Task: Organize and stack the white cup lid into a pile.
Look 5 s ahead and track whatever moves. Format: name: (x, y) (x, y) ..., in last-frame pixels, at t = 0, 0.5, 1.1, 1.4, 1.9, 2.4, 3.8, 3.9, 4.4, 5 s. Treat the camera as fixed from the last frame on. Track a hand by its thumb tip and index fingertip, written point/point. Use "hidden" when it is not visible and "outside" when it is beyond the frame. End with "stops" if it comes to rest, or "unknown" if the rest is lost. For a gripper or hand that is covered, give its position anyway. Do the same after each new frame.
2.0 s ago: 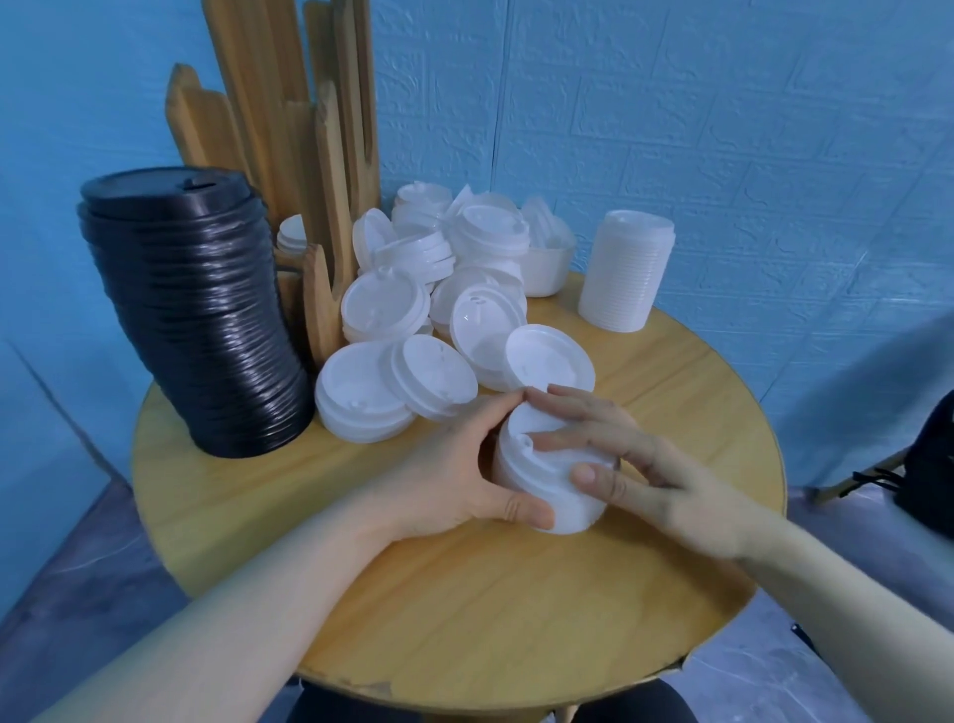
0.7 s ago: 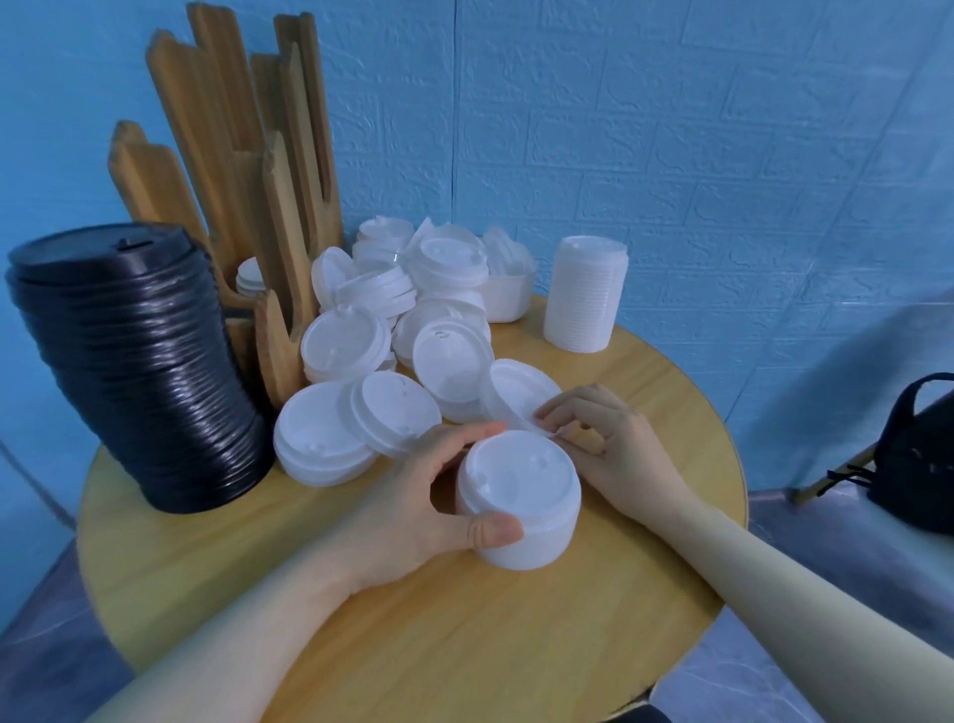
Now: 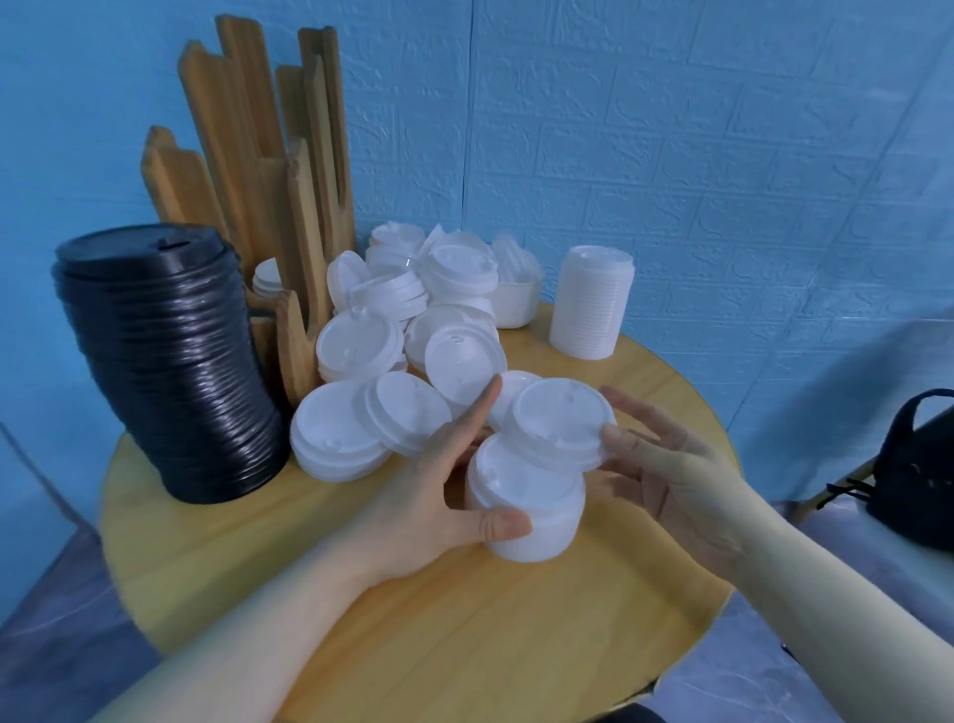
white cup lid: (560, 422) (533, 458) (529, 465) (528, 466) (528, 463) hidden hidden hidden hidden hidden
white cup lid: (514, 395) (514, 395) (514, 395) (514, 395) (514, 395) (514, 395) (534, 437) (532, 437) (523, 448) (518, 455)
left hand: (533, 528)/(504, 377) (533, 526)/(528, 416) (529, 544)/(503, 399) (537, 546)/(514, 408) (530, 530)/(513, 417) (529, 531)/(515, 415) (530, 512)/(519, 400) (528, 510)/(519, 400) (530, 515)/(504, 396) (531, 541)/(490, 397)
right hand: (601, 422)/(589, 394) (546, 469)/(545, 394) (521, 505)/(512, 417) (493, 503)/(516, 410) (533, 497)/(525, 418) (578, 437)/(551, 390) (588, 368)/(548, 409) (529, 429)/(542, 412) (541, 471)/(513, 426) (544, 485)/(495, 434)

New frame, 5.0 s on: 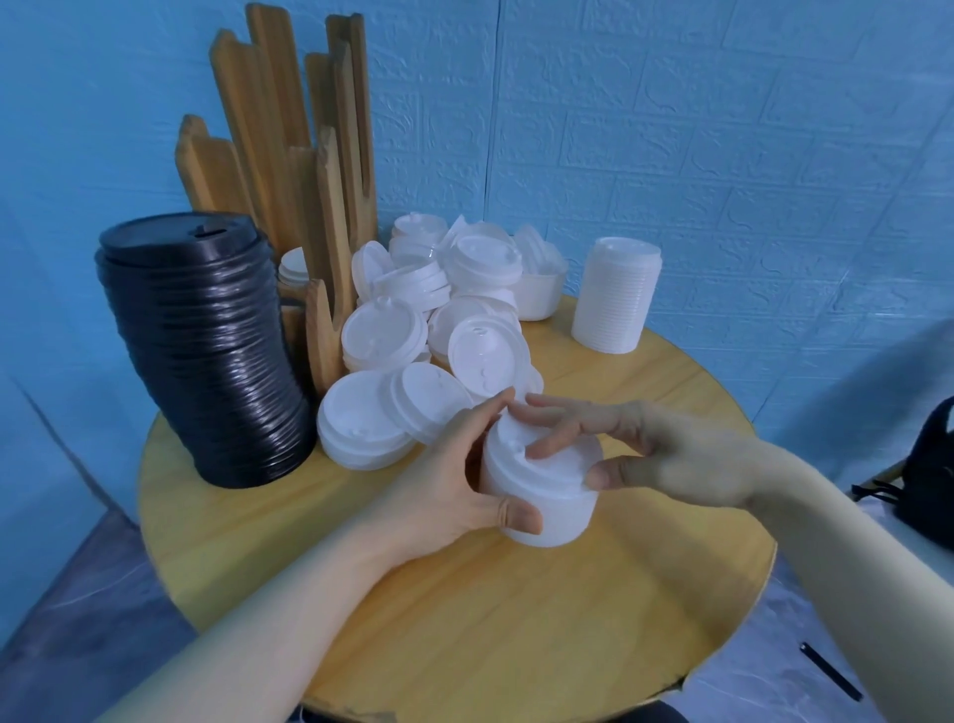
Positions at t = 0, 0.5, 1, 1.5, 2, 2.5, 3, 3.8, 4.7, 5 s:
stack of white cup lids: (541, 486) (540, 488) (534, 472) (530, 468) (532, 468) (529, 479) (532, 480) (533, 495) (493, 513) (490, 512)
white cup lid: (487, 355) (487, 355) (487, 355) (489, 355) (567, 379) (537, 427) (538, 430) (536, 455) hidden hidden
white cup lid: hidden hidden hidden hidden (497, 378) (497, 378) (497, 378) (497, 378) (552, 374) (537, 409)
left hand: (559, 534)/(515, 389) (557, 532)/(533, 396) (544, 504)/(520, 400) (539, 497)/(514, 398) (552, 494)/(489, 364) (548, 500)/(500, 366) (548, 506)/(520, 381) (542, 509)/(533, 408) (508, 544)/(483, 424) (502, 535)/(455, 393)
right hand: (570, 478)/(521, 426) (576, 482)/(526, 467) (588, 382)/(569, 371) (516, 338)/(513, 329) (599, 358)/(600, 348) (572, 463)/(550, 449) (547, 465)/(517, 403) (542, 489)/(520, 430) (586, 381)/(584, 378) (590, 412)/(580, 380)

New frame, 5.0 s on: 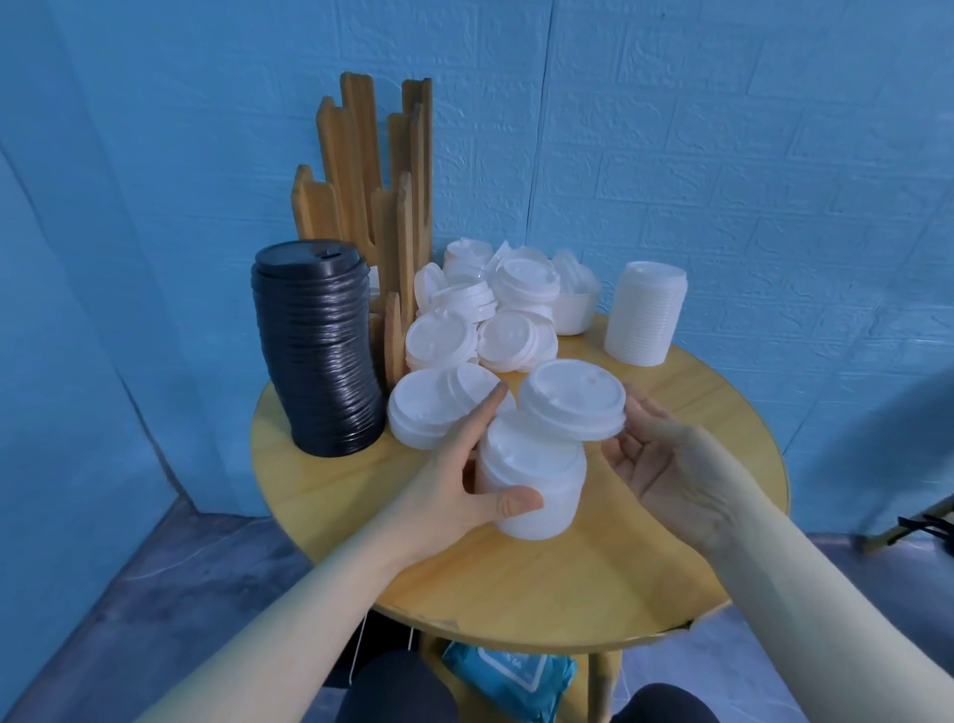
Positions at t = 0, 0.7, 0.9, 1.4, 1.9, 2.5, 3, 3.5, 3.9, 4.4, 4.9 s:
stack of white cup lids: (532, 480) (530, 485) (530, 484) (529, 489) (487, 501) (419, 485) (428, 483) (426, 488) (429, 498) (423, 490) (382, 485)
white cup lid: (572, 398) (539, 436) (534, 437) (528, 449) (485, 465) hidden hidden hidden hidden hidden hidden
small bunch of white cup lids: (473, 389) (473, 389) (473, 389) (473, 389) (473, 389) (475, 395) (466, 399) (453, 391) (426, 444) (424, 452) hidden
left hand: (542, 498)/(505, 385) (546, 501)/(519, 391) (541, 511)/(507, 390) (533, 527)/(505, 397) (497, 520)/(481, 416) (424, 509)/(405, 411) (435, 509)/(411, 412) (431, 509)/(409, 408) (438, 514)/(401, 394) (430, 511)/(410, 394) (395, 518)/(373, 410)
right hand: (616, 404)/(609, 380) (530, 455)/(533, 391) (543, 465)/(521, 413) (515, 494)/(508, 436) (490, 496)/(466, 449) (480, 439)/(482, 357) (460, 442)/(457, 359) (456, 436)/(445, 352) (441, 487)/(405, 419) (434, 504)/(410, 431) (456, 420)/(436, 384)

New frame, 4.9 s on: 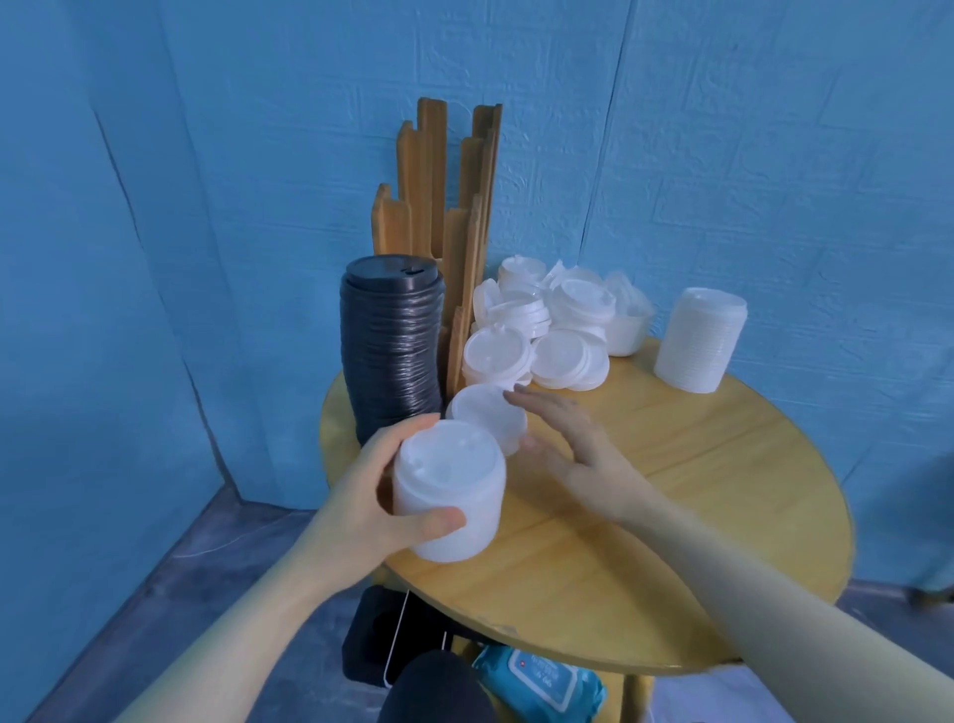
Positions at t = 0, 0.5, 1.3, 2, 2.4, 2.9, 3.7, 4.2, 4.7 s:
stack of white cup lids: (450, 490) (440, 488) (576, 450) (574, 451) (571, 462) (569, 459) (581, 448) (580, 446) (575, 458)
small bunch of white cup lids: (487, 411) (541, 420) (650, 411) (669, 386) (582, 414) (576, 417) hidden hidden hidden
white cup lid: hidden hidden hidden (643, 408) (643, 408) (643, 408) (643, 408) (661, 403) (634, 382)
left hand: (463, 523)/(442, 418) (456, 524)/(435, 418) (586, 479)/(571, 393) (579, 479)/(567, 386) (583, 484)/(545, 370) (582, 488)/(565, 371) (587, 449)/(573, 389) (589, 448)/(572, 390) (589, 460)/(560, 382)
right hand: (518, 434)/(500, 397) (543, 451)/(535, 414) (646, 444)/(662, 431) (657, 412)/(677, 390) (584, 453)/(560, 404) (557, 451)/(541, 416) (641, 398)/(636, 373) (624, 432)/(643, 387) (586, 422)/(586, 365)

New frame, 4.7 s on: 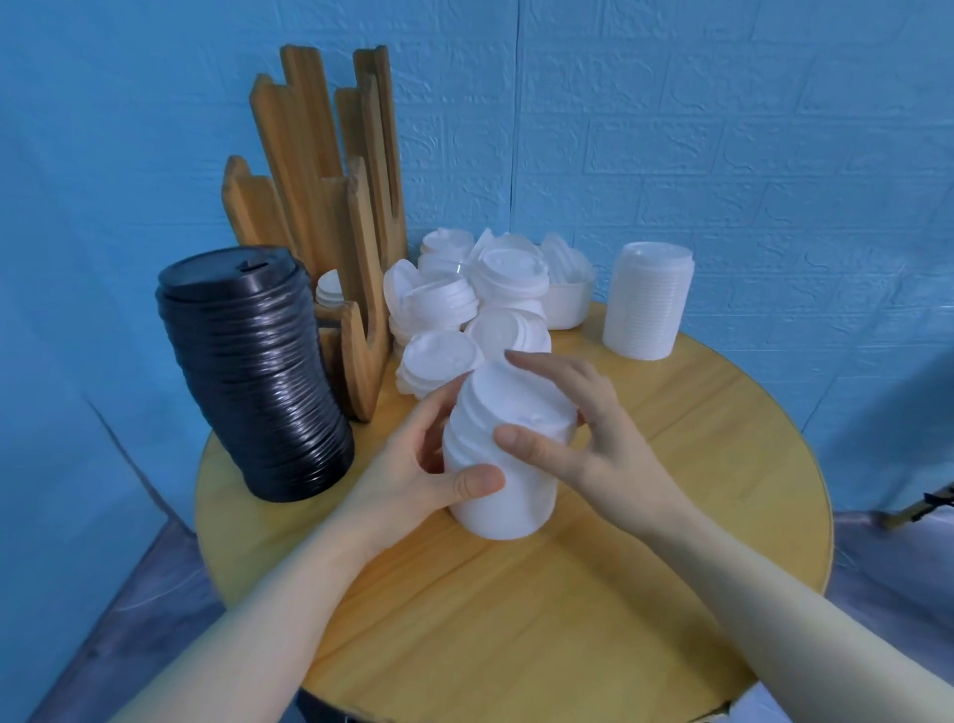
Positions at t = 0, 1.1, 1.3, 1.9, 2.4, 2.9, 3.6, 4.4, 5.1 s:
stack of white cup lids: (502, 474) (499, 473) (499, 461) (471, 459) (469, 454) (489, 469) (490, 473) (488, 484) (404, 478)
white cup lid: (520, 402) (470, 426) (468, 415) hidden hidden hidden hidden hidden hidden
white cup lid: hidden hidden hidden (506, 392) (571, 442) (612, 475) (621, 460) (496, 439) (417, 447)
left hand: (512, 482)/(482, 377) (505, 498)/(482, 381) (514, 494)/(483, 381) (485, 480)/(445, 390) (483, 471)/(450, 385) (502, 494)/(472, 393) (499, 501)/(473, 395) (498, 514)/(465, 387) (427, 505)/(389, 382)
right hand: (500, 435)/(501, 357) (455, 452)/(493, 390) (494, 453)/(501, 393) (534, 419)/(518, 385) (607, 470)/(580, 449) (637, 513)/(608, 458) (602, 479)/(608, 403) (446, 479)/(466, 416) (436, 464)/(412, 432)

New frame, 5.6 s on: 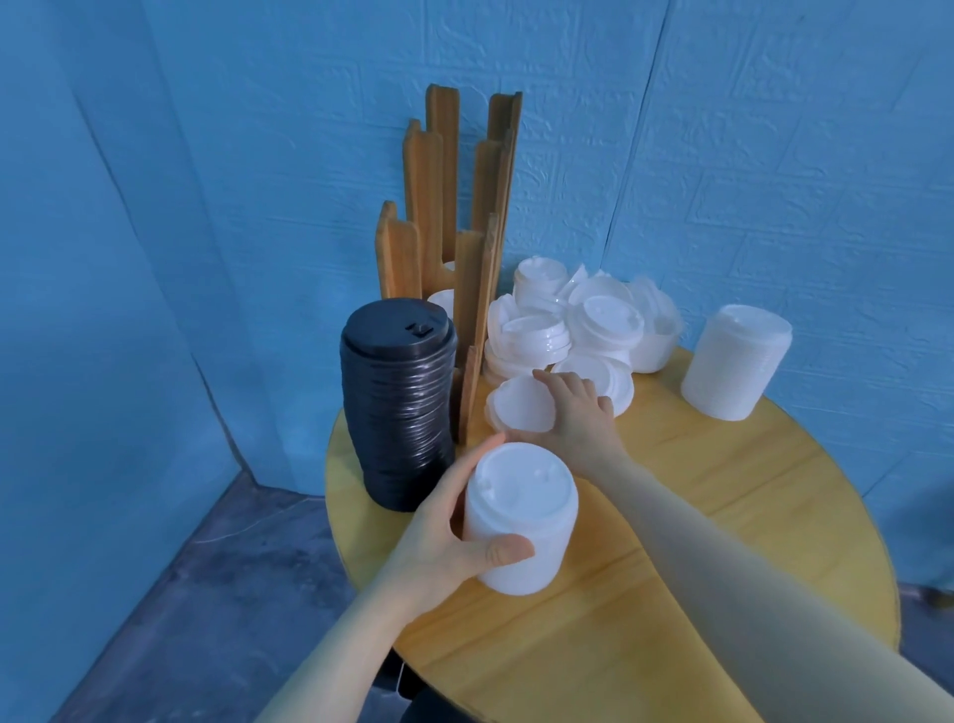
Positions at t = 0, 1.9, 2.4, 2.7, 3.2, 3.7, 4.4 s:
stack of white cup lids: (520, 517) (527, 519) (529, 519) (533, 520) (578, 542) (575, 541) (568, 544)
white cup lid: hidden (550, 432) (577, 448) (646, 503) (687, 541) (685, 556) (578, 493)
left hand: (534, 548)/(504, 438) (554, 548)/(515, 436) (550, 544)/(512, 436) (556, 542)/(516, 435) (610, 573)/(562, 452) (598, 569)/(555, 448) (601, 578)/(539, 445)
right hand: (502, 426)/(536, 367) (577, 437)/(556, 423) (616, 484)/(606, 469) (685, 534)/(685, 531) (738, 527)/(731, 516) (704, 600)/(648, 505) (572, 534)/(558, 443)

